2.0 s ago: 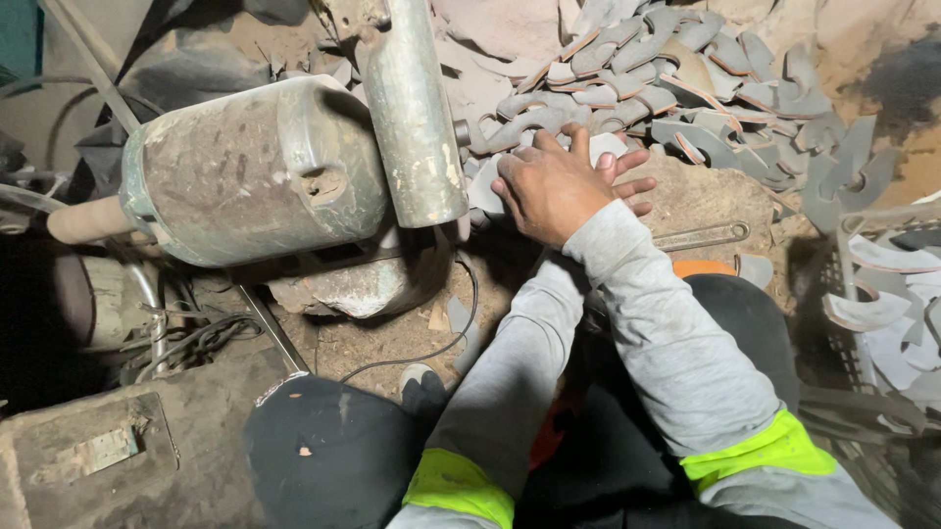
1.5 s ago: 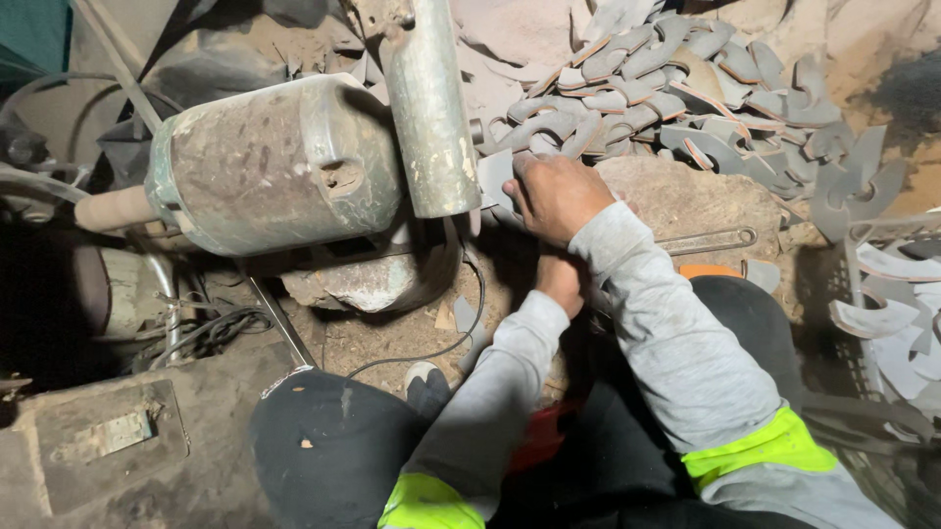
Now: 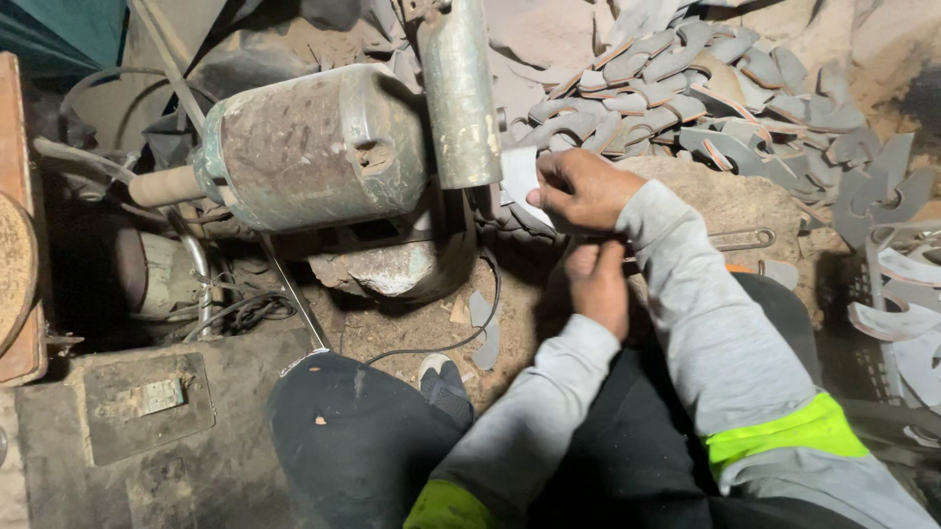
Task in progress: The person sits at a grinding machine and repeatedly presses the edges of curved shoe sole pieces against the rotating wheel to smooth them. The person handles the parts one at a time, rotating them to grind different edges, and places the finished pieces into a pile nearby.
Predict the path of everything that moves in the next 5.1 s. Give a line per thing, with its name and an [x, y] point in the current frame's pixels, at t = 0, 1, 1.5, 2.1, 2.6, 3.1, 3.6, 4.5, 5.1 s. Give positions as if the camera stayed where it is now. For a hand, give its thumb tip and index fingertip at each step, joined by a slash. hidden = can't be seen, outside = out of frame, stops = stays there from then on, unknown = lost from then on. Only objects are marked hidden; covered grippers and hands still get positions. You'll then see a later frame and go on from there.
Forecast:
curved gray sole piece with orange-striped edge: [523, 185] [522, 182] [518, 168] [524, 259] [530, 221] [513, 186] [510, 201] [509, 201] [526, 250]
left hand: [620, 235]/[630, 253] [559, 233]/[565, 245] [547, 211]/[553, 221] [527, 280]/[512, 293] [543, 267]/[517, 235] [517, 238]/[515, 232] [516, 230]/[518, 217] [516, 240]/[519, 228] [533, 302]/[510, 263]
right hand: [529, 197]/[547, 196] [512, 183]/[525, 187] [507, 156]/[523, 163] [546, 226]/[551, 213] [544, 212]/[540, 189] [515, 197]/[518, 161] [514, 191]/[515, 155] [512, 198]/[516, 164] [533, 272]/[532, 246]

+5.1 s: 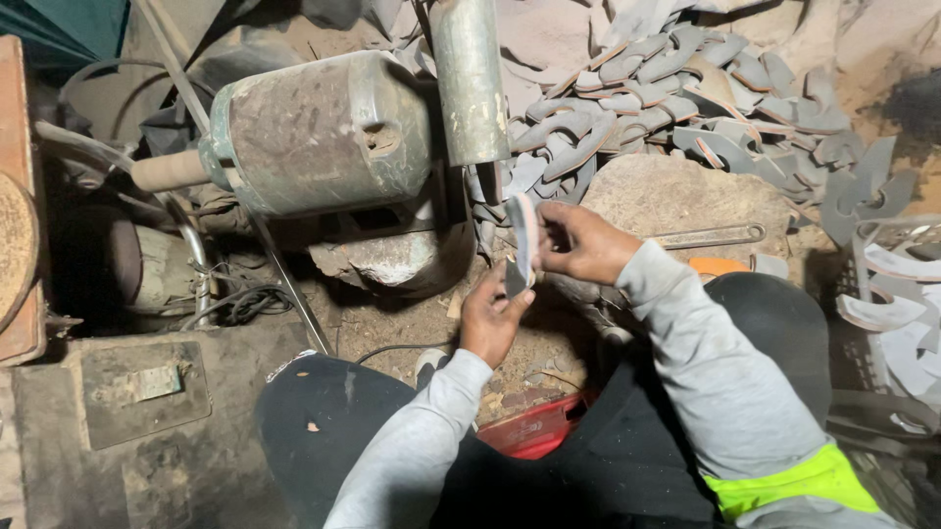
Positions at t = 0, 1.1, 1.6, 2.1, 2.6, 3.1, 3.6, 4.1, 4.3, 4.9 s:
curved gray sole piece with orange-striped edge: [523, 244] [513, 200] [524, 221] [514, 237] [531, 224] [511, 215] [543, 229] [524, 189] [512, 191] [530, 190]
left hand: [530, 296]/[508, 257] [526, 264]/[509, 224] [521, 277]/[500, 233] [533, 294]/[522, 253] [520, 279]/[496, 240] [531, 282]/[531, 254] [527, 276]/[524, 242] [535, 251]/[527, 211] [527, 243]/[529, 214] [532, 249]/[520, 212]
right hand: [530, 265]/[529, 239] [523, 224]/[522, 185] [530, 245]/[519, 196] [526, 254]/[524, 213] [550, 235]/[527, 187] [518, 232]/[516, 196] [554, 218]/[556, 181] [524, 204]/[531, 176] [517, 198]/[522, 174] [527, 199]/[527, 163]

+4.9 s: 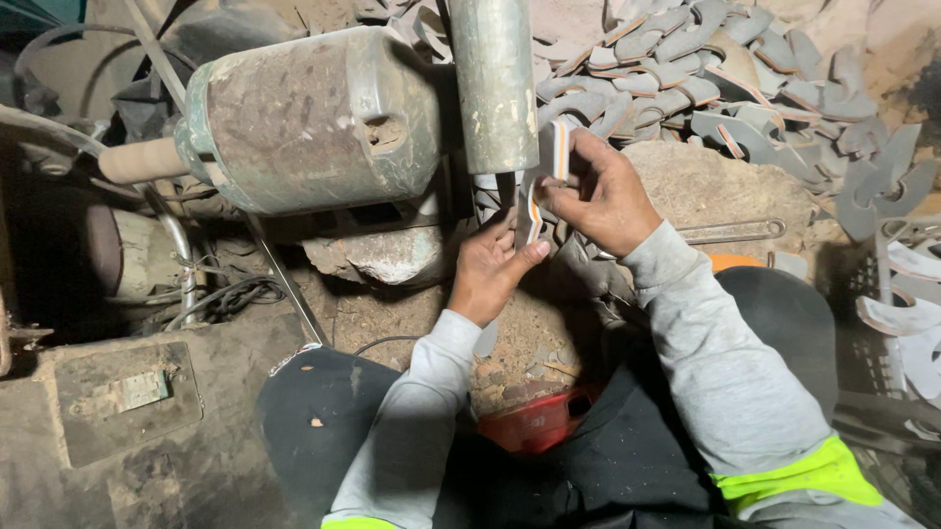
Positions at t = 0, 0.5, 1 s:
curved gray sole piece with orange-striped edge: [543, 182] [524, 195] [527, 191]

